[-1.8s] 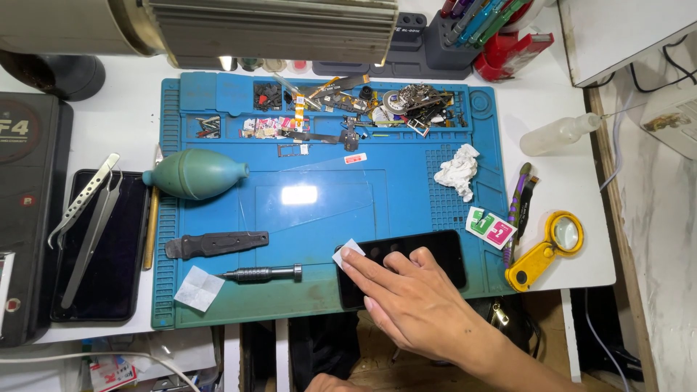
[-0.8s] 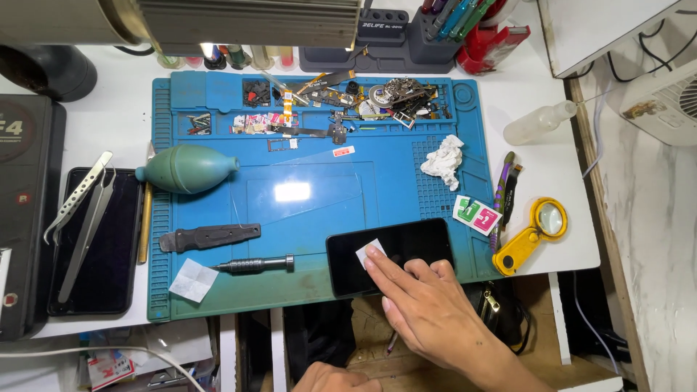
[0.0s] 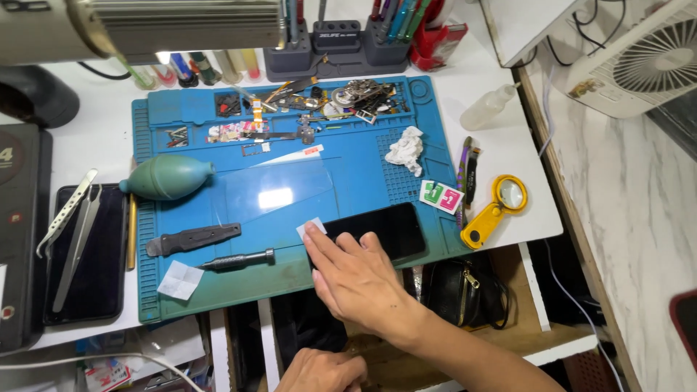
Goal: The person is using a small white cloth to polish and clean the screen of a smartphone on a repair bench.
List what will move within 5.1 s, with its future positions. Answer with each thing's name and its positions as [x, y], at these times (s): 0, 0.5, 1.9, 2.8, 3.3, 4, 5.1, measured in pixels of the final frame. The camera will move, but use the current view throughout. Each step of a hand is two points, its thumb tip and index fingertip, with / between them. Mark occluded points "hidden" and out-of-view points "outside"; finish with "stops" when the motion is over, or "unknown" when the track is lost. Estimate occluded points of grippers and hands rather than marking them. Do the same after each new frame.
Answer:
small white cleaning cloth: [311, 230] [403, 210] [401, 215] [404, 216] [405, 216] [396, 233] [360, 224]
left hand: [371, 382]/[353, 387] [346, 377]/[341, 381] [347, 369]/[354, 373] [316, 300]/[317, 244] [328, 302]/[338, 250] [418, 389]/[392, 383] outside
right hand: [314, 273]/[307, 233] [403, 246]/[398, 209] [407, 250]/[395, 216] [407, 250]/[396, 219] [408, 252]/[398, 219] [402, 271]/[387, 236] [362, 261]/[353, 225]

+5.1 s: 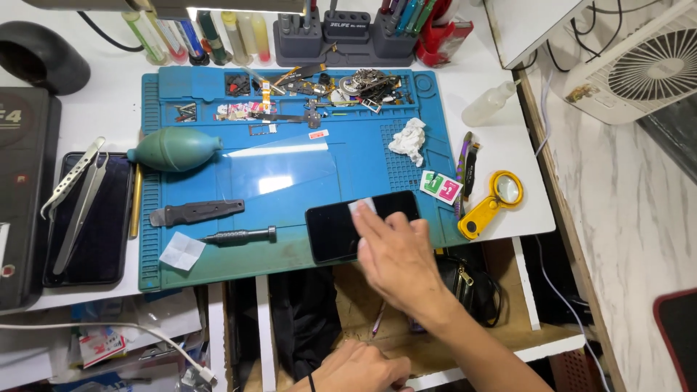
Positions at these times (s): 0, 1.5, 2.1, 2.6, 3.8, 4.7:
small white cleaning cloth: [362, 208] [403, 205] [404, 212] [349, 222] [410, 220] [345, 245]
left hand: outside/[387, 389] [409, 383]/[383, 383] [408, 386]/[380, 383] [403, 387]/[381, 391] [395, 385]/[380, 388] [396, 385]/[385, 388]
right hand: [362, 244]/[354, 209] [401, 238]/[395, 207] [401, 245]/[397, 214] [347, 259]/[341, 223] [407, 254]/[402, 221] [343, 287]/[338, 244]

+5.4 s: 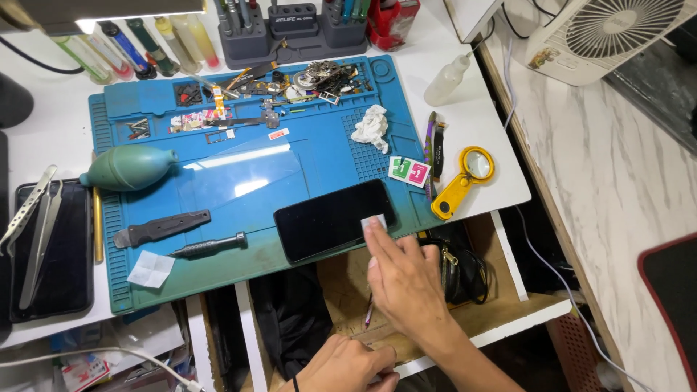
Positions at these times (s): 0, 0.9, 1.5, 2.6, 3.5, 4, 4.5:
small white cleaning cloth: [374, 224] [389, 220] [354, 230] [295, 252] [290, 245] [375, 214] [337, 222]
right hand: [373, 263]/[366, 227] [388, 256]/[382, 223] [357, 269]/[347, 231] [298, 295]/[289, 256] [296, 291]/[285, 251] [374, 254]/[369, 218] [338, 261]/[330, 225]

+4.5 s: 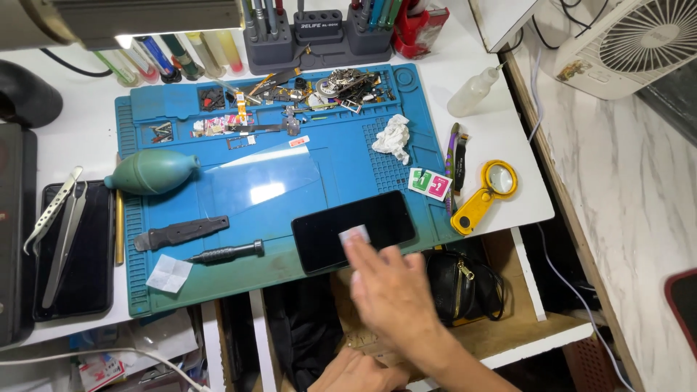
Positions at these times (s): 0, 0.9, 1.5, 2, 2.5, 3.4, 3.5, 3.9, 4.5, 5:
small white cleaning cloth: [353, 236] [385, 228] [327, 222] [339, 231] [306, 260] [372, 249] [341, 256] [392, 240] [342, 254] [401, 233]
left hand: [413, 387]/outside [403, 386]/[387, 389] [398, 384]/outside [397, 383]/outside [401, 383]/[408, 351] [404, 388]/[388, 390] [404, 382]/[409, 358] outside [403, 384]/[396, 388] [402, 389]/outside
right hand: [354, 277]/[346, 239] [381, 265]/[376, 227] [329, 256]/[321, 222] [341, 268]/[333, 233] [309, 301]/[301, 264] [371, 289]/[365, 250] [341, 298]/[332, 256] [391, 278]/[383, 239] [341, 296]/[332, 254] [399, 268]/[393, 232]

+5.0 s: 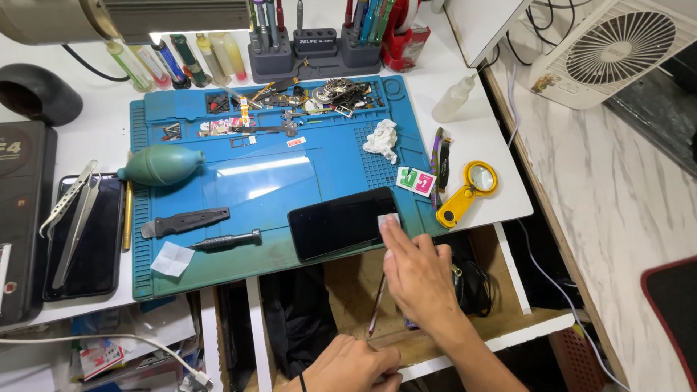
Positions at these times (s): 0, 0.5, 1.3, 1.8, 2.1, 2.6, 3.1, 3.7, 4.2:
small white cleaning cloth: [389, 222] [306, 240] [301, 237] [376, 216] [307, 235] [337, 223] [382, 209] [294, 229] [341, 215]
left hand: [391, 372]/[377, 375] [391, 372]/[379, 378] [389, 369]/[394, 345] [388, 371]/[375, 375] [390, 372]/[381, 375] [391, 372]/[382, 374] [389, 371]/[375, 375] [383, 365]/[387, 360] [390, 374]/[379, 376]
right hand: [387, 254]/[382, 222] [305, 279]/[300, 244] [300, 275]/[295, 240] [371, 248]/[367, 216] [307, 273]/[301, 237] [334, 258]/[330, 224] [381, 239]/[376, 207] [293, 266]/[287, 231] [337, 250]/[333, 213]

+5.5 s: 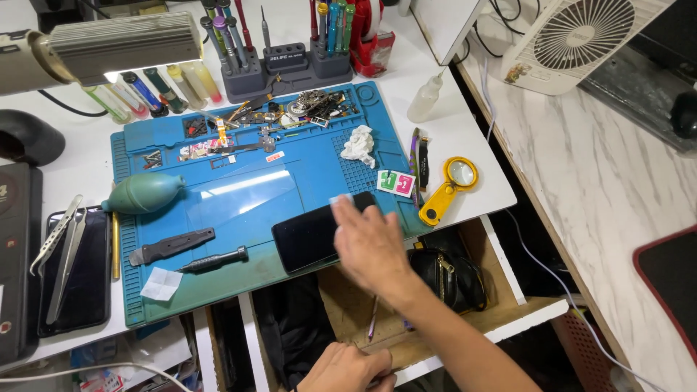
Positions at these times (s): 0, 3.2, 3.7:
small white cleaning cloth: [341, 201] [393, 187] [393, 187]
left hand: [385, 370]/[368, 376] [407, 288]/[404, 299] [409, 290]/[405, 302]

